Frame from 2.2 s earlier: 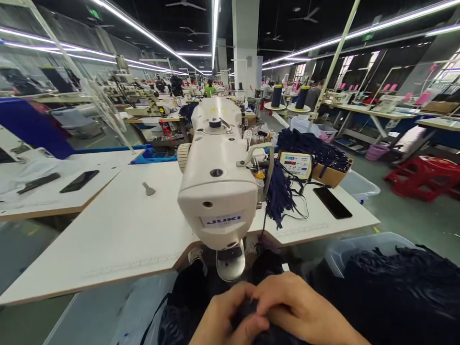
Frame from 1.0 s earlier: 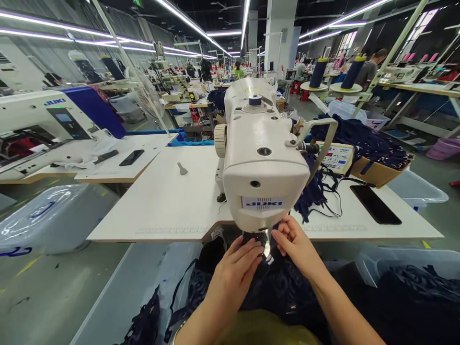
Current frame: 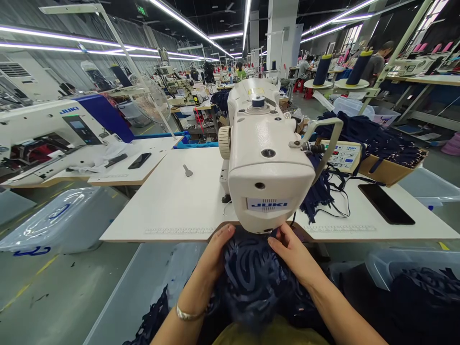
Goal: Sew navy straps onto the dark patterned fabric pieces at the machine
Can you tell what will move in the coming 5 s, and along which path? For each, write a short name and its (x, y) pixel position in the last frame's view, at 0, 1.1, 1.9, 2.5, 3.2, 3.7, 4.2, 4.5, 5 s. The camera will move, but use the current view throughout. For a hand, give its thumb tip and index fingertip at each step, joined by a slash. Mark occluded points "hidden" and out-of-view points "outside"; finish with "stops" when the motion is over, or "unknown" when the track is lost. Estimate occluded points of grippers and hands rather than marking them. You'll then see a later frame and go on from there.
dark navy patterned fabric piece: (253, 273) (266, 287) (273, 285) (284, 285) (284, 280) (282, 283) (283, 285) (284, 285) (286, 283)
left hand: (236, 227)/(242, 234) (258, 258)/(265, 250) (262, 263)/(270, 252) (267, 257)/(268, 242) (269, 254)/(268, 238) (271, 264)/(265, 241) (271, 262)/(270, 243) (272, 261)/(271, 242) (272, 260)/(271, 239)
right hand: (269, 236)/(267, 229) (272, 233)/(269, 225) (272, 233)/(269, 227) (267, 217)/(262, 212) (265, 218)/(258, 215) (262, 221)/(260, 217) (265, 220)/(257, 214) (267, 218)/(259, 212) (266, 215)/(260, 211)

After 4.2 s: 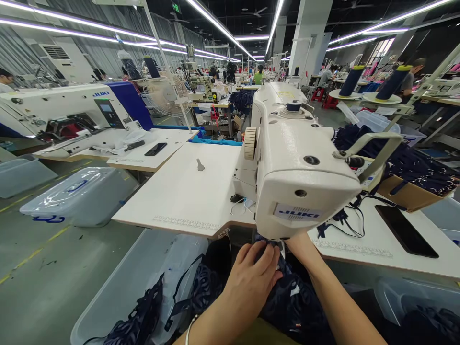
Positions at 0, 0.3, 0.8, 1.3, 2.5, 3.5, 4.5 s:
dark navy patterned fabric piece: (291, 297) (292, 297) (293, 295) (291, 295) (286, 299) (296, 292) (300, 282)
left hand: (281, 271)/(281, 251) (281, 269)/(281, 250) (282, 268)/(282, 247) (282, 268)/(279, 246) (269, 271)/(280, 255) (279, 269)/(281, 249) (285, 288)/(281, 255)
right hand: (276, 226)/(268, 219) (278, 224)/(270, 216) (277, 221)/(271, 216) (288, 235)/(284, 235) (276, 245)/(283, 250) (293, 247)/(292, 248) (323, 250)/(329, 265)

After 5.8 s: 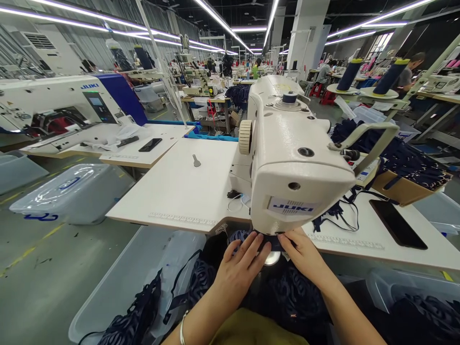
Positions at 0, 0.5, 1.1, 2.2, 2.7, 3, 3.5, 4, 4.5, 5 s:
dark navy patterned fabric piece: (287, 286) (287, 284) (288, 284) (274, 279) (290, 295) (295, 291) (277, 300) (276, 301) (280, 308) (283, 311)
navy strap: hidden hidden hidden hidden (225, 263) (208, 246) (267, 257) (276, 258) (279, 264) (283, 262)
left hand: (258, 261)/(269, 246) (255, 259)/(270, 246) (255, 261)/(268, 246) (244, 254)/(237, 265) (179, 265)/(175, 276) (160, 251)/(159, 254) (249, 251)/(250, 259) (270, 271)/(276, 258) (271, 269)/(273, 266) (276, 276)/(278, 269)
right hand: (280, 234)/(278, 245) (280, 232)/(282, 247) (279, 233)/(281, 248) (278, 244)/(281, 244) unknown

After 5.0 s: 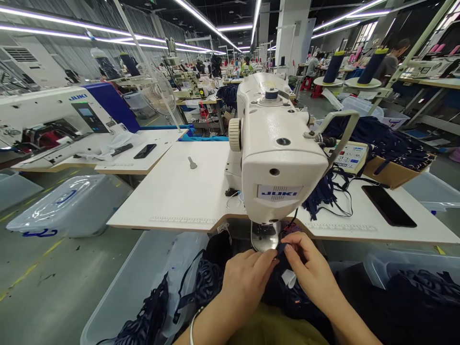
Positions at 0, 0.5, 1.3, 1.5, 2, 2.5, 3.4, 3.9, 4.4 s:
dark navy patterned fabric piece: (282, 292) (268, 277) (284, 277) (283, 284) (281, 286) (274, 281) (275, 262) stops
navy strap: (280, 249) (267, 259) (277, 266) (302, 276) (305, 286) (293, 250) hidden hidden hidden
left hand: (274, 262)/(276, 255) (256, 259)/(258, 255) (276, 278)/(277, 282) (274, 275)/(277, 279) (278, 276)/(280, 272) (273, 267)/(268, 261) (264, 258)/(275, 248) (271, 249)/(270, 232) (272, 249)/(271, 231)
right hand: (290, 245)/(285, 242) (278, 262)/(269, 264) (277, 273)/(265, 268) (282, 271)/(281, 270) (287, 276)/(291, 280) (278, 255)/(278, 256) (275, 221)/(272, 219) (272, 215)/(266, 211) (271, 214)/(264, 209)

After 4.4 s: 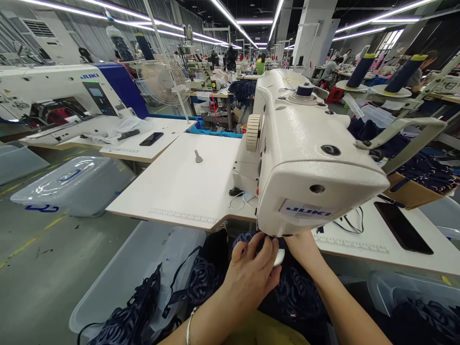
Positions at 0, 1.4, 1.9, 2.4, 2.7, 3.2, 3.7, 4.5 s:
dark navy patterned fabric piece: (291, 286) (289, 329) (287, 322) (265, 290) (213, 289) (188, 286) stops
dark navy patterned fabric piece: hidden hidden hidden hidden (293, 299) (296, 286) (291, 283) (293, 297)
left hand: (278, 262)/(279, 242) (261, 265)/(253, 243) (273, 287)/(271, 273) (204, 259)/(214, 239) (200, 297)/(198, 280) (214, 276)/(211, 266) (239, 246)/(238, 258) (274, 267)/(282, 254)
right hand: (279, 223)/(271, 216) (286, 229)/(283, 231) unknown

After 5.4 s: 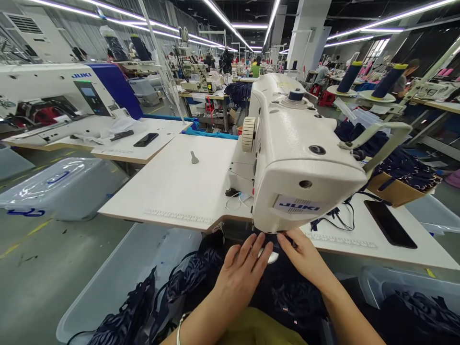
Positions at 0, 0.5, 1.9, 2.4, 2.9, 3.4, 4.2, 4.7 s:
dark navy patterned fabric piece: (286, 286) (287, 284) (284, 283) (288, 285) (277, 279) (288, 284) (287, 281) (285, 267)
left hand: (261, 264)/(271, 247) (262, 262)/(269, 244) (262, 260)/(265, 242) (265, 259)/(269, 243) (215, 242)/(221, 239) (265, 272)/(274, 256) (258, 264)/(267, 247) (247, 258)/(268, 243)
right hand: (280, 235)/(278, 241) (279, 233)/(277, 245) (277, 231)/(269, 237) (281, 243)/(278, 242) (286, 248)/(281, 253) (281, 234)/(280, 237) (280, 229)/(281, 233) (314, 218)/(311, 221)

